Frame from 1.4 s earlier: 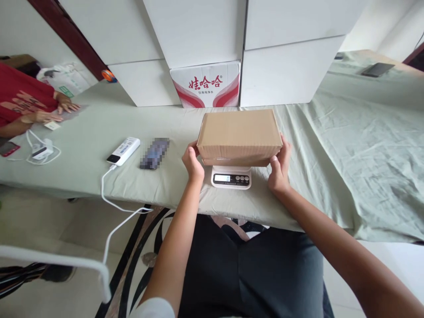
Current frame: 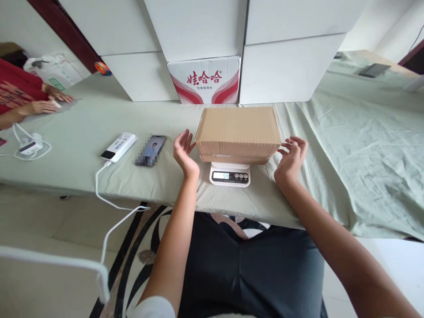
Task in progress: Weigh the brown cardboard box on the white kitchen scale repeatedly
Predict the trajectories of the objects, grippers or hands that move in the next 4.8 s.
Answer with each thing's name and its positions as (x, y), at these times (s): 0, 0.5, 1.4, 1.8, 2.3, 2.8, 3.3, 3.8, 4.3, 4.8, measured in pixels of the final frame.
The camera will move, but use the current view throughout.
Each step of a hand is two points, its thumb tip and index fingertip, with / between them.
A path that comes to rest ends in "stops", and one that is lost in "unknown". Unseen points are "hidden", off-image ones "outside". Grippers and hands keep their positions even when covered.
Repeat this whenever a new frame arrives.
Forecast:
right hand: (294, 142)/(289, 140) (284, 144)/(289, 146) (288, 140)/(290, 149) (284, 142)/(288, 150) (283, 141)/(287, 151) (280, 143)/(286, 150) (279, 142)/(285, 151) (278, 144)/(284, 151) stops

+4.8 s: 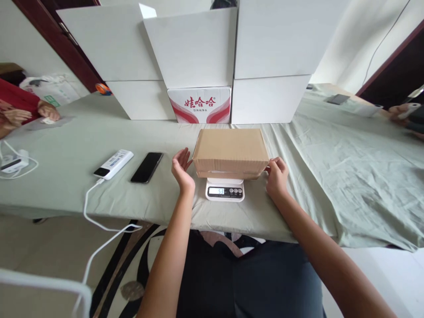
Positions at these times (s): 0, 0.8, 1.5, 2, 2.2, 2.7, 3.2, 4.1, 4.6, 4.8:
brown cardboard box: (231, 154) (231, 154) (231, 154) (231, 154) (229, 153) (226, 124) (225, 133) stops
left hand: (171, 157)/(183, 150) (172, 156)/(184, 150) (172, 157)/(184, 150) (175, 156)/(188, 153) (181, 157)/(192, 157) (192, 133)/(203, 138) (195, 137)/(203, 143) (209, 148)/(205, 145) stops
right hand: (266, 162)/(271, 167) (265, 163)/(270, 167) (265, 163)/(270, 167) (265, 160)/(268, 166) (266, 161)/(261, 161) (257, 135)/(247, 125) (248, 141)/(245, 132) (239, 147)/(245, 133) stops

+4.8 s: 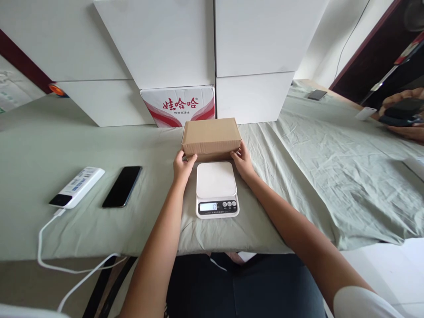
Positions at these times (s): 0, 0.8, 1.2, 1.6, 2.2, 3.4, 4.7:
brown cardboard box: (211, 140) (218, 159) (216, 163) (216, 162) (218, 161) (213, 164) (216, 139)
left hand: (196, 155)/(191, 153) (170, 181)/(179, 171) (164, 178)/(177, 172) (163, 178)/(176, 172) (148, 178)/(161, 171) (173, 169)/(175, 177) (175, 149)/(187, 143)
right hand: (228, 152)/(233, 136) (250, 183)/(254, 155) (251, 179)/(248, 155) (253, 179)/(249, 155) (263, 170)/(267, 169) (254, 168)/(259, 176) (243, 147)/(241, 134)

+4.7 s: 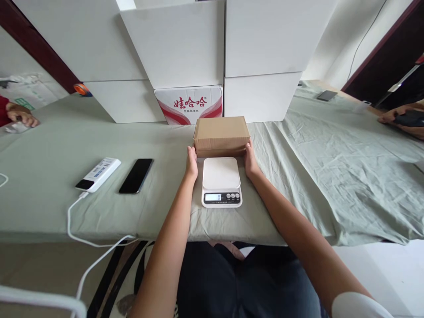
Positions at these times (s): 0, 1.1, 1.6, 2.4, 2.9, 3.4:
brown cardboard box: (222, 136) (221, 131) (229, 154) (223, 153) (227, 155) (227, 155)
left hand: (184, 143)/(195, 139) (176, 139)/(194, 134) (170, 161)/(188, 159) (151, 165)/(158, 158) (188, 153)/(187, 166) (176, 150)/(179, 168)
right hand: (248, 143)/(246, 132) (246, 143)/(243, 128) (255, 180)/(259, 155) (293, 162)/(293, 167) (267, 161)/(253, 151) (272, 161)/(267, 150)

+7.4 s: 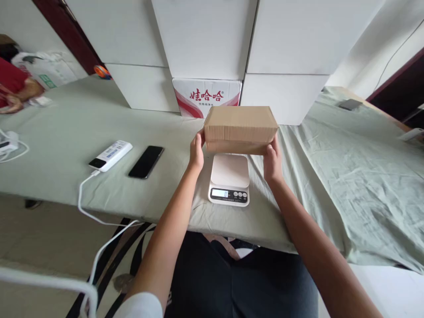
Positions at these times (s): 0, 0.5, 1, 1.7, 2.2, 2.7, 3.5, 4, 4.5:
brown cardboard box: (240, 130) (242, 152) (241, 152) (241, 152) (238, 153) (241, 134) (233, 135) stops
left hand: (195, 134)/(208, 131) (194, 147)/(199, 152) (178, 143)/(177, 154) (192, 145)/(183, 154) (200, 144)/(195, 157) (197, 142)/(204, 143) (202, 142)/(204, 136) stops
right hand: (268, 145)/(265, 128) (272, 174)/(272, 152) (298, 169)/(305, 168) (296, 164)/(298, 168) (275, 163)/(279, 167) (279, 161)/(268, 146) unknown

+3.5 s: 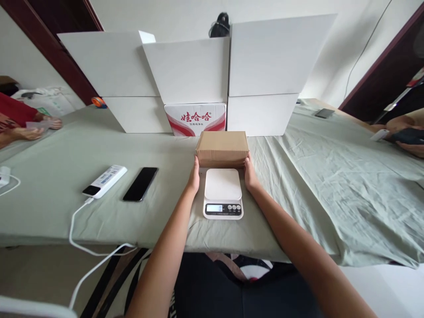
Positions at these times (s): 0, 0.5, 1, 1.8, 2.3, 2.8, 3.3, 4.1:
left hand: (194, 159)/(196, 152) (195, 158)/(198, 152) (195, 158)/(199, 153) (193, 157)/(197, 151) (196, 156)/(203, 151) (196, 157)/(201, 151) (193, 158)/(199, 151) (185, 158)/(187, 166)

